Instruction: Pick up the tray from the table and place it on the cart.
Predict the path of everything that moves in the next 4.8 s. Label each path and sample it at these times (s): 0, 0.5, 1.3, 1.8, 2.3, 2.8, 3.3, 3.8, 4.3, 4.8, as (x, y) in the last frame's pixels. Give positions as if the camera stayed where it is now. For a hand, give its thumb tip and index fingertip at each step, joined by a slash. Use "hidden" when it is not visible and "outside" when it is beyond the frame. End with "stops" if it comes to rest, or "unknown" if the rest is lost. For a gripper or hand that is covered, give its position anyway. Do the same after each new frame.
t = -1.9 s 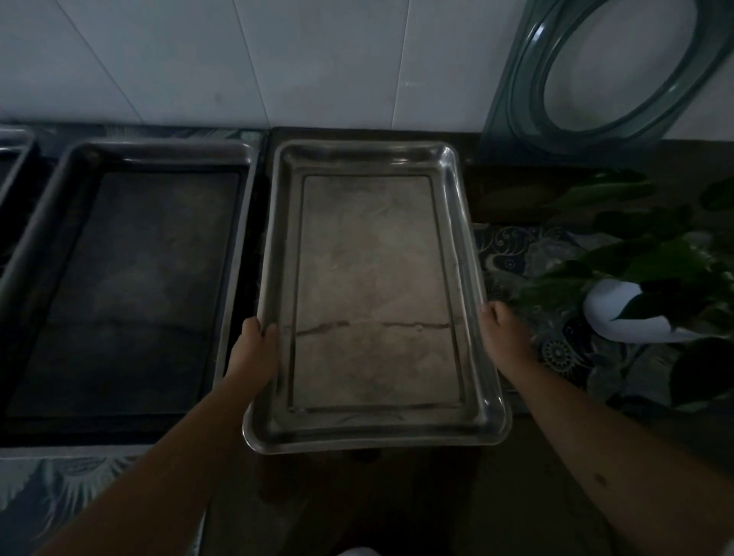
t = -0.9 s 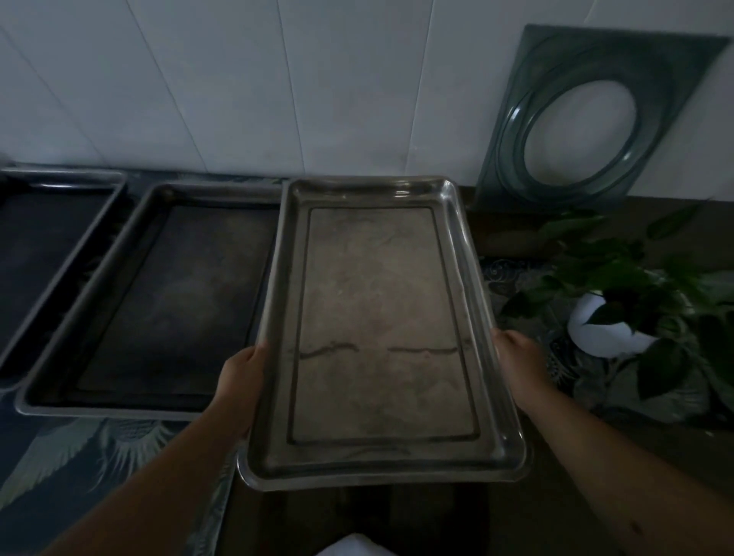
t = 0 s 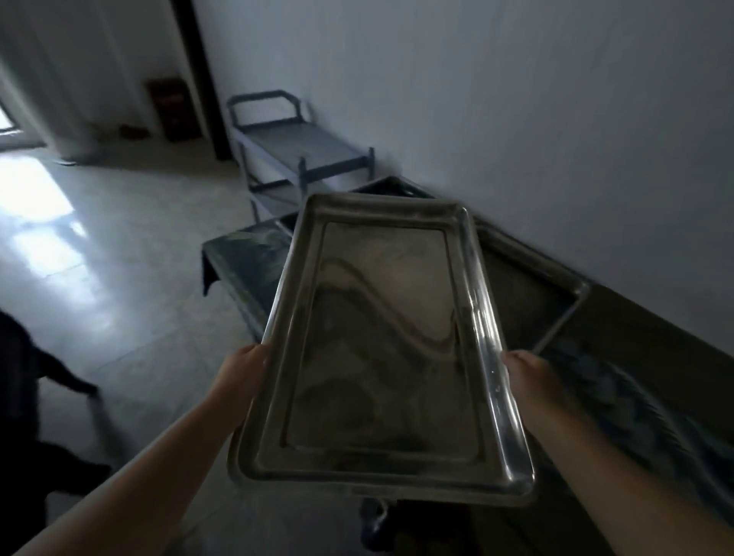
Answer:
shiny steel tray: (382, 332) (195, 313) (160, 214) (184, 173) (233, 157) (260, 149) (273, 147) stops
left hand: (271, 351)/(279, 363) (43, 344)/(61, 361) (51, 219)/(65, 231) (102, 157)/(102, 159) (170, 133)/(172, 139) (209, 126)/(211, 131) (230, 125)/(231, 132) (235, 128)/(235, 133) (242, 121)/(241, 126) (239, 127)/(240, 131)
right hand: (500, 357)/(493, 365) (297, 305)/(292, 317) (229, 199)/(225, 206) (231, 168)/(228, 175) (266, 154)/(264, 160) (281, 146)/(278, 154) (291, 147)/(282, 149) (294, 149)/(287, 150) (262, 160)/(255, 161) (260, 163)/(252, 164)

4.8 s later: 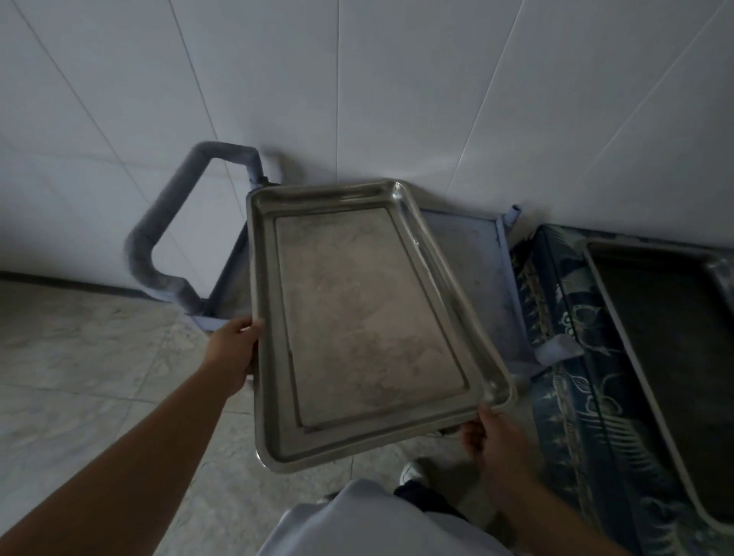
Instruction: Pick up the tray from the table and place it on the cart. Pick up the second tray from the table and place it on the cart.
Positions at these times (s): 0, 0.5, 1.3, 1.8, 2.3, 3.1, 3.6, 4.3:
shiny steel tray: (361, 307) (362, 310) (359, 294) (363, 275) (362, 258) (362, 250) stops
left hand: (262, 325)/(269, 331) (286, 347)/(292, 356) (334, 351)/(341, 354) (396, 338)/(398, 341) (420, 316)/(421, 322) (441, 336)/(416, 310) (471, 453)/(464, 363) outside
right hand: (482, 405)/(469, 423) (508, 372)/(503, 392) (481, 370)/(464, 372) (505, 333)/(497, 336) (512, 307)/(504, 307) (473, 341)/(497, 313) (508, 471)/(569, 423) outside

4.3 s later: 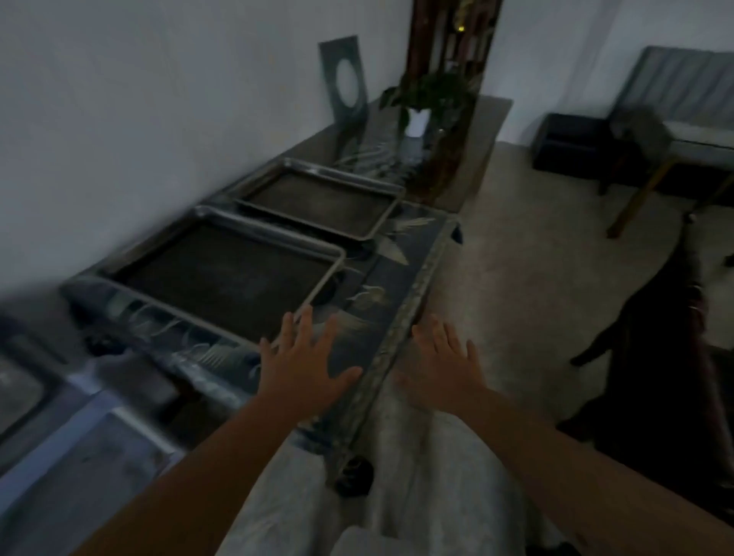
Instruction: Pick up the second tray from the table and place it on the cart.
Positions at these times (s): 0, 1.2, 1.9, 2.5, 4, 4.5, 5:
dark metal tray: (321, 201) (321, 201) (321, 201) (321, 201) (349, 190) (352, 188) (369, 234)
left hand: (359, 367)/(332, 313) (473, 214)/(456, 194) (416, 193)/(383, 188) (374, 204)/(344, 206) (347, 213)/(357, 226) (366, 215)/(376, 225) (433, 269)/(439, 267)
right hand: (392, 373)/(416, 323) (501, 229)/(517, 213) (438, 187)/(427, 175) (391, 184)/(377, 175) (391, 164)/(395, 174) (388, 156)/(392, 165) (379, 186)/(385, 193)

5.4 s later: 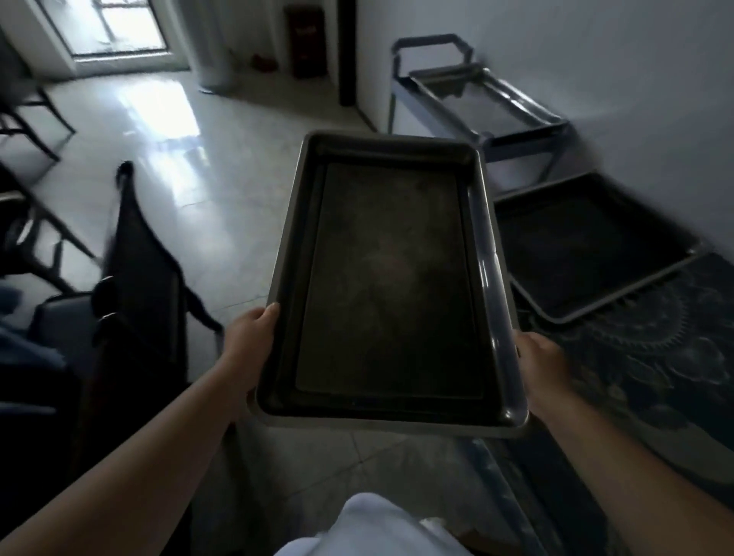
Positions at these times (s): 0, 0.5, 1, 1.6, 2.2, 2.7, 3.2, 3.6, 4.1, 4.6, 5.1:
dark metal tray: (392, 275) (273, 254) (266, 182) (284, 138) (334, 132) (371, 137) (395, 161) (403, 170) (404, 170) (407, 166) (417, 165)
left hand: (273, 302)/(283, 322) (164, 301)/(177, 327) (183, 220)/(194, 237) (221, 145)/(223, 159) (290, 128)/(284, 138) (339, 131)/(331, 139) (365, 153)/(358, 160) (374, 161)/(368, 168) (378, 160)/(376, 166) (380, 169)/(380, 176) (387, 181)/(387, 184)
right hand: (512, 333)/(502, 346) (390, 272)/(393, 294) (360, 200)/(360, 216) (353, 174)/(349, 185) (373, 174)/(366, 180) (379, 178)/(371, 185) (404, 200)/(396, 202) (417, 207)/(410, 213) (421, 208)/(416, 216) (400, 206)/(396, 205) (431, 215)/(426, 212)

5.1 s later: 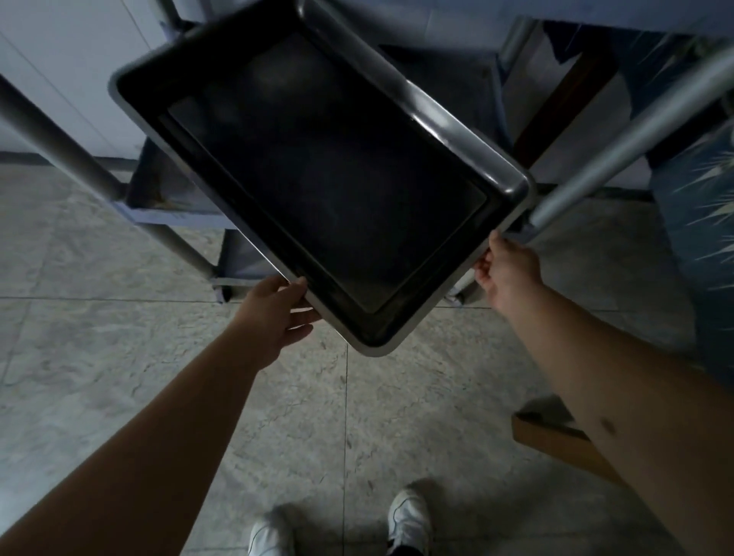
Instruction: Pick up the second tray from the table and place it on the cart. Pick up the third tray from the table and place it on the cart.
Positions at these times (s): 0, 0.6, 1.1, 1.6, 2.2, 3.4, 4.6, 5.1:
dark metal tray: (325, 166) (328, 156) (316, 139) (339, 125) (340, 120) (493, 114) stops
left hand: (303, 279)/(310, 285) (326, 276)/(334, 277) (361, 233)/(358, 235) (322, 205)/(329, 208) (332, 194)/(331, 205) unknown
right hand: (491, 235)/(487, 244) (426, 301)/(416, 307) (468, 235)/(469, 244) (470, 224)/(471, 222) (483, 190)/(478, 210) unknown

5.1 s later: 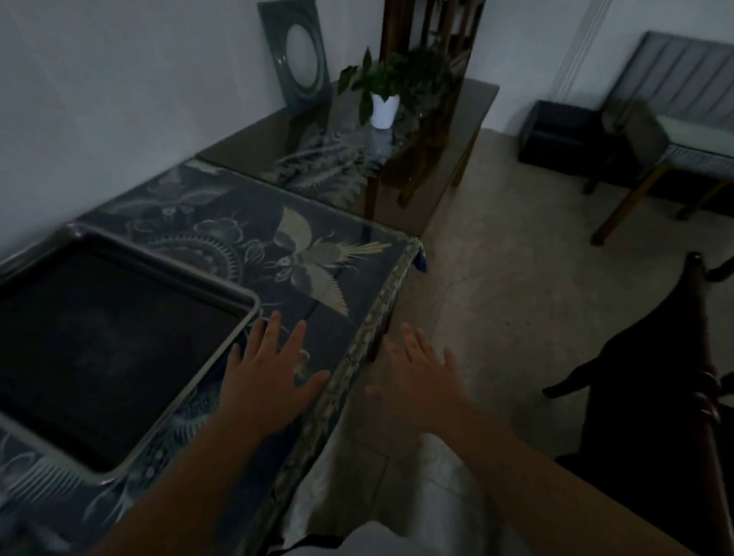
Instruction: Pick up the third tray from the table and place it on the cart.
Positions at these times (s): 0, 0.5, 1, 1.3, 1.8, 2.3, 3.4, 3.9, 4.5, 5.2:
dark metal tray: (103, 344) (103, 344) (103, 344) (103, 344) (103, 344) (103, 344) (148, 344) (175, 364) (234, 486) outside
left hand: (327, 369)/(300, 317) (264, 314)/(227, 290) (204, 340)/(137, 344) (179, 355)/(105, 361) (109, 379)/(44, 383) (63, 393)/(3, 415) (55, 454)/(94, 453) (86, 500)/(128, 493) outside outside
right hand: (366, 384)/(387, 331) (307, 312)/(312, 275) (241, 306)/(215, 279) (226, 314)/(200, 286) (201, 310)/(188, 280) (185, 289)/(188, 261) (236, 279)/(244, 290) (262, 285)/(265, 295) (252, 340)/(265, 348) outside

